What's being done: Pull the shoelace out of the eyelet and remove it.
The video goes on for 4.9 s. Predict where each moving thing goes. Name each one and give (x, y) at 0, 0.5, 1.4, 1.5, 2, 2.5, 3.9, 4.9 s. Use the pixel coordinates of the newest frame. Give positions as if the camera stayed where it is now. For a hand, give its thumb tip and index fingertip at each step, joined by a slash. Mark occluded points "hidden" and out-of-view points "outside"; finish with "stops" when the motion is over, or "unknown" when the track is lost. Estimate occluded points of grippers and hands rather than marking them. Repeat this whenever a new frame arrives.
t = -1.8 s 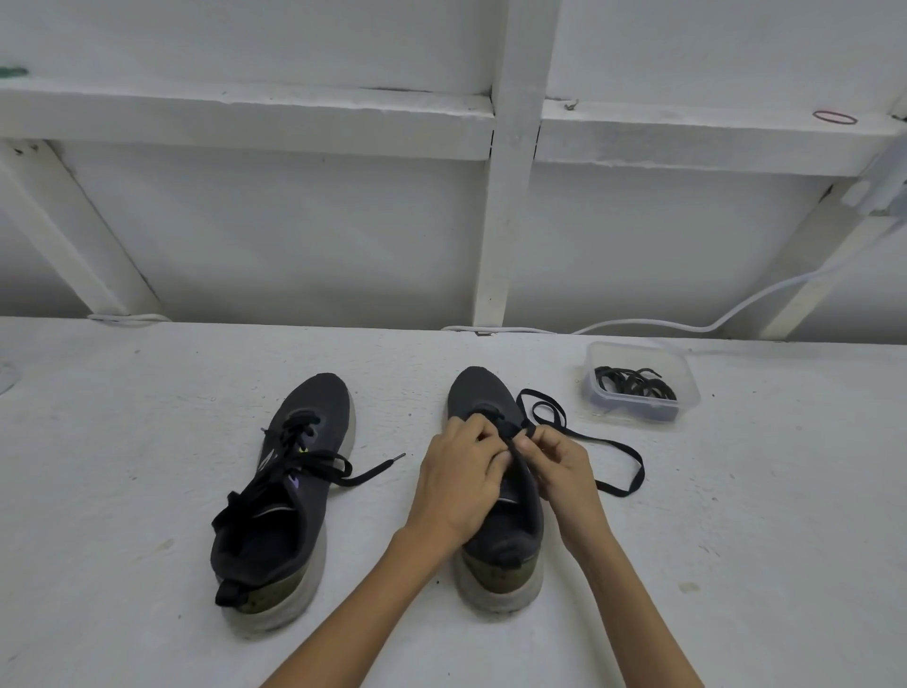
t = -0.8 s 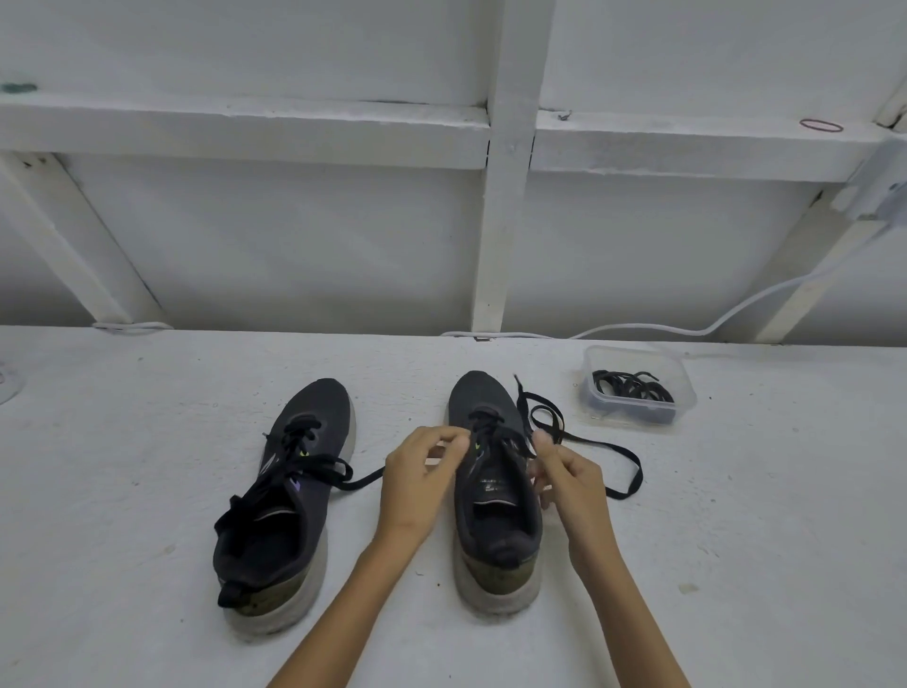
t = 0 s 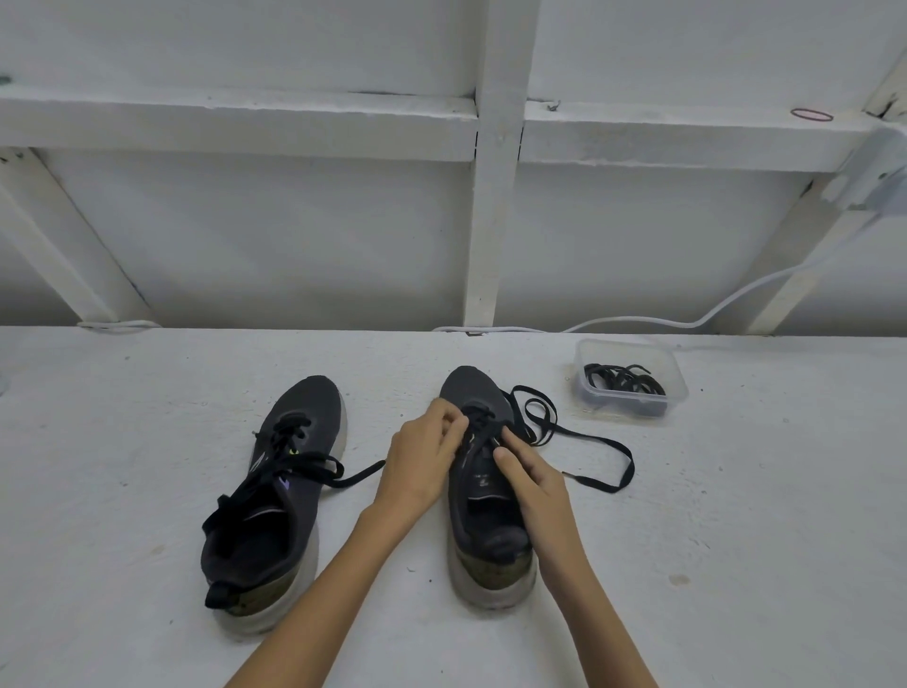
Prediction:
black shoelace: (546, 424) (546, 423) (534, 421) (534, 421) (496, 424) (468, 418) (450, 398) (431, 394)
left hand: (464, 413)/(460, 423) (469, 437)/(468, 447) (425, 383)/(434, 400) (444, 397)/(447, 424) (411, 373)/(414, 395) (389, 364)/(390, 388) (376, 356)/(382, 375) (454, 426)/(453, 450)
right hand: (494, 450)/(498, 424) (493, 451)/(497, 425) (493, 450)/(494, 425) (492, 449)/(489, 426) (491, 447)/(493, 426) (492, 449)/(482, 438) (495, 448)/(482, 445) (466, 448)/(456, 413)

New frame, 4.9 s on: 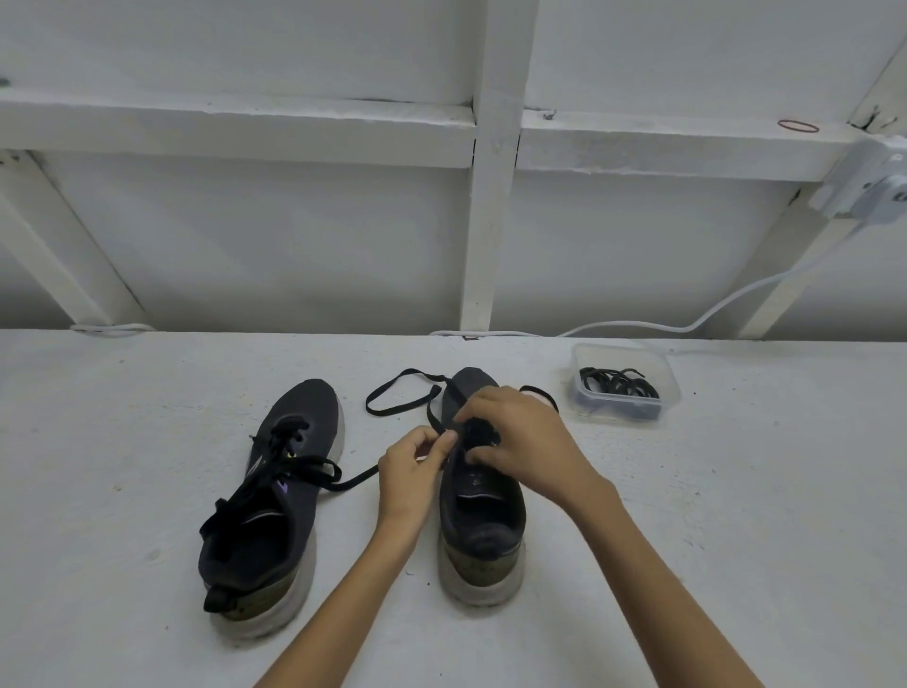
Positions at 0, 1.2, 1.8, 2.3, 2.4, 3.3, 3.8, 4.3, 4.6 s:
black shoelace: (429, 397) (428, 392) (427, 394) (431, 394) (440, 391) (459, 388) (472, 393) (476, 398) (491, 413)
left hand: (452, 429)/(451, 453) (439, 429)/(444, 451) (428, 429)/(436, 443) (414, 416)/(423, 430) (414, 415)/(427, 439) (468, 473)/(465, 422) (465, 475)/(465, 422) (463, 479)/(464, 423) (460, 484)/(464, 426)
right hand: (464, 451)/(454, 417) (448, 459)/(448, 430) (462, 437)/(458, 423) (465, 435)/(450, 408) (486, 413)/(469, 397) (493, 423)/(496, 427) (496, 442)/(500, 452) (489, 424)/(502, 439) (518, 383)/(524, 408)

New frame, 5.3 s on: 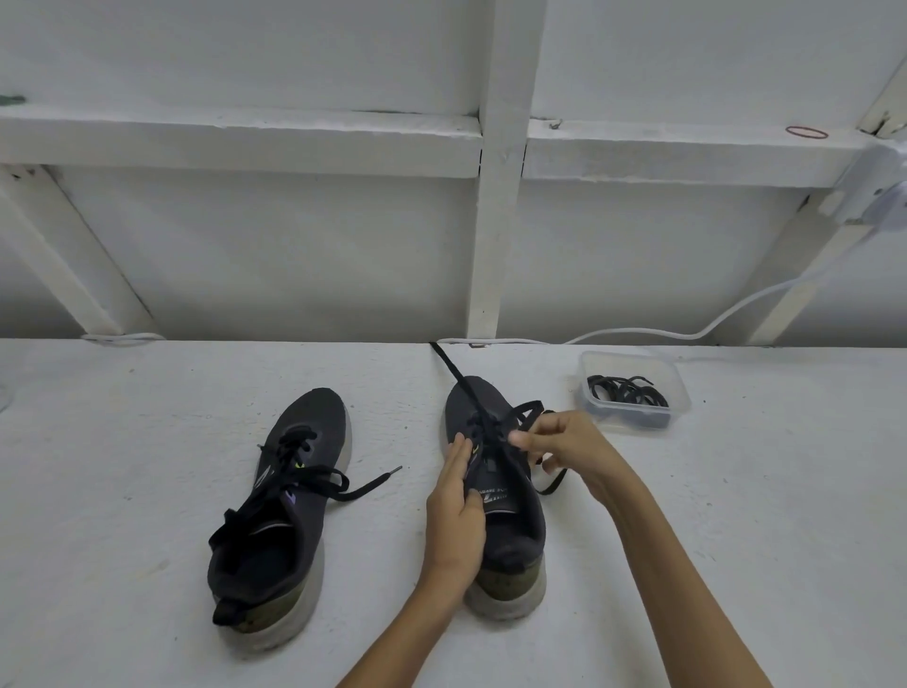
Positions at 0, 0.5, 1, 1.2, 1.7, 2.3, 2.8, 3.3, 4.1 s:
black shoelace: (510, 421) (507, 426) (507, 427) (541, 422) (546, 423) (546, 426) (538, 434) (539, 422) (535, 422)
left hand: (466, 494)/(467, 434) (468, 494)/(468, 435) (467, 494)/(469, 436) (467, 492)/(469, 434) (468, 493)/(469, 435) (467, 494)/(469, 436) (468, 492)/(468, 434) (491, 419)/(499, 435) (494, 452)/(491, 459)
right hand: (507, 439)/(521, 452) (511, 428)/(525, 445) (513, 427)/(520, 440) (562, 371)/(561, 379) (569, 369)/(573, 381) (566, 366)/(568, 380) (533, 397)/(539, 414) (506, 442)/(515, 457) (506, 445)/(500, 442)

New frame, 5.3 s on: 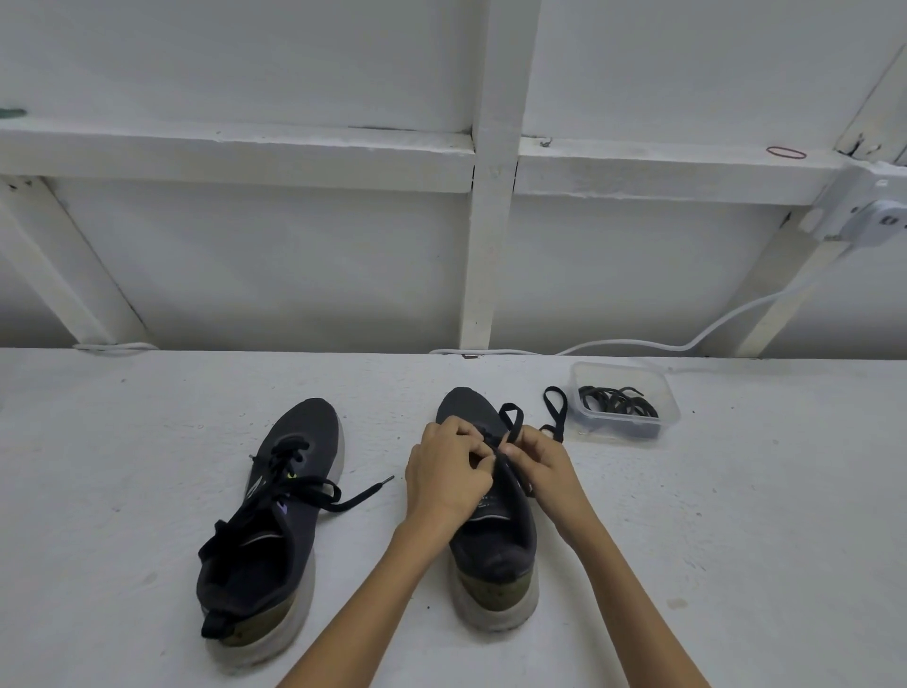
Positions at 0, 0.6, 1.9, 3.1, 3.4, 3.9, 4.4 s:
black shoelace: (523, 428) (534, 429) (543, 436) (538, 436) (538, 438) (531, 438) (514, 433)
left hand: (491, 449)/(492, 451) (456, 440)/(465, 434) (460, 429)/(457, 437) (437, 408)/(438, 417) (465, 443)/(456, 454) (468, 444)/(459, 453) (452, 417)/(448, 425)
right hand: (503, 448)/(500, 455) (531, 425)/(529, 458) (483, 459)/(483, 446) (484, 463)/(480, 447) (483, 463)/(475, 446) (484, 464)/(478, 442) (486, 464)/(487, 440)

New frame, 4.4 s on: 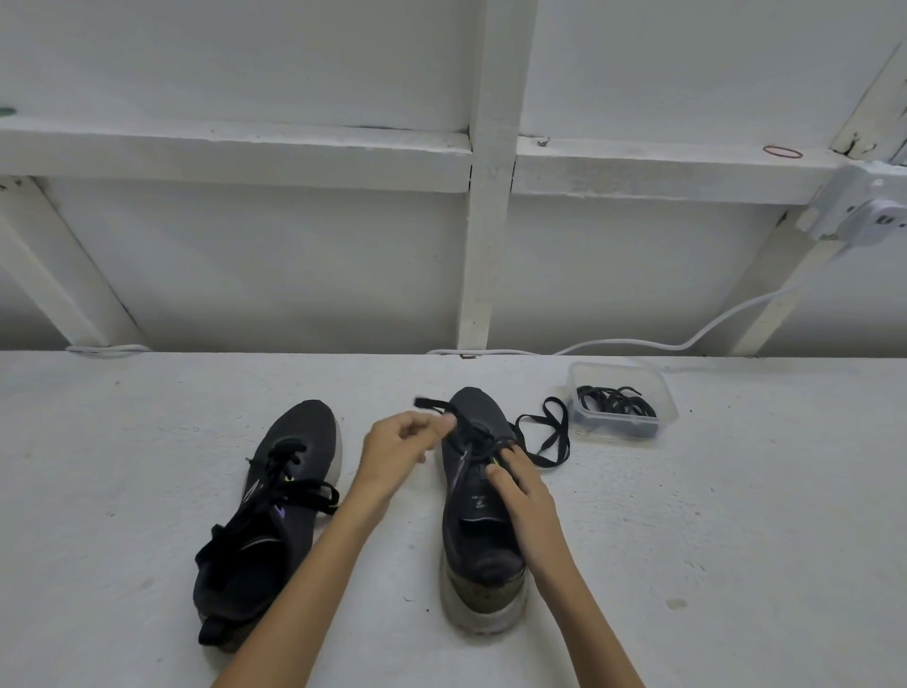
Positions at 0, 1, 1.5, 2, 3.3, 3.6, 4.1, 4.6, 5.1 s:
black shoelace: (513, 434) (497, 438) (487, 434) (475, 428) (421, 421) (421, 421) (461, 413) stops
left hand: (450, 418)/(447, 426) (424, 391)/(420, 406) (461, 437)/(451, 454) (468, 436)/(463, 441) (443, 443)/(440, 461) (442, 443)/(440, 462) (416, 428)/(429, 450) (495, 461)/(461, 421) (480, 472)/(459, 424)
right hand: (485, 466)/(485, 441) (485, 468)/(483, 459) (486, 472)/(482, 465) (485, 467)/(490, 437) (456, 465)/(455, 444) (458, 463)/(458, 447) (494, 414)/(489, 391) (500, 447)/(497, 448) (493, 433)/(500, 437)

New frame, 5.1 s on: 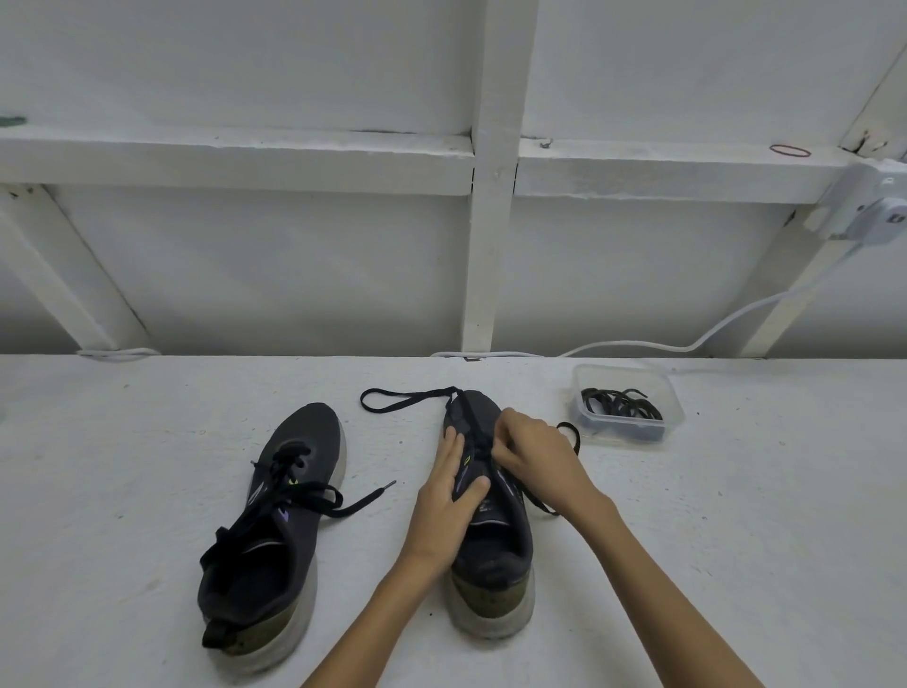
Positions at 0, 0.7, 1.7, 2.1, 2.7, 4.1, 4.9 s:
black shoelace: (469, 417) (476, 424) (496, 434) (501, 434) (515, 440) (518, 434) (530, 446)
left hand: (483, 476)/(462, 426) (476, 489)/(461, 430) stops
right hand: (496, 436)/(503, 440) (497, 444)/(503, 452) (494, 433)/(505, 446) (492, 434)/(512, 452) (506, 413)/(515, 435) (498, 446)/(505, 445) (518, 415)/(532, 421)

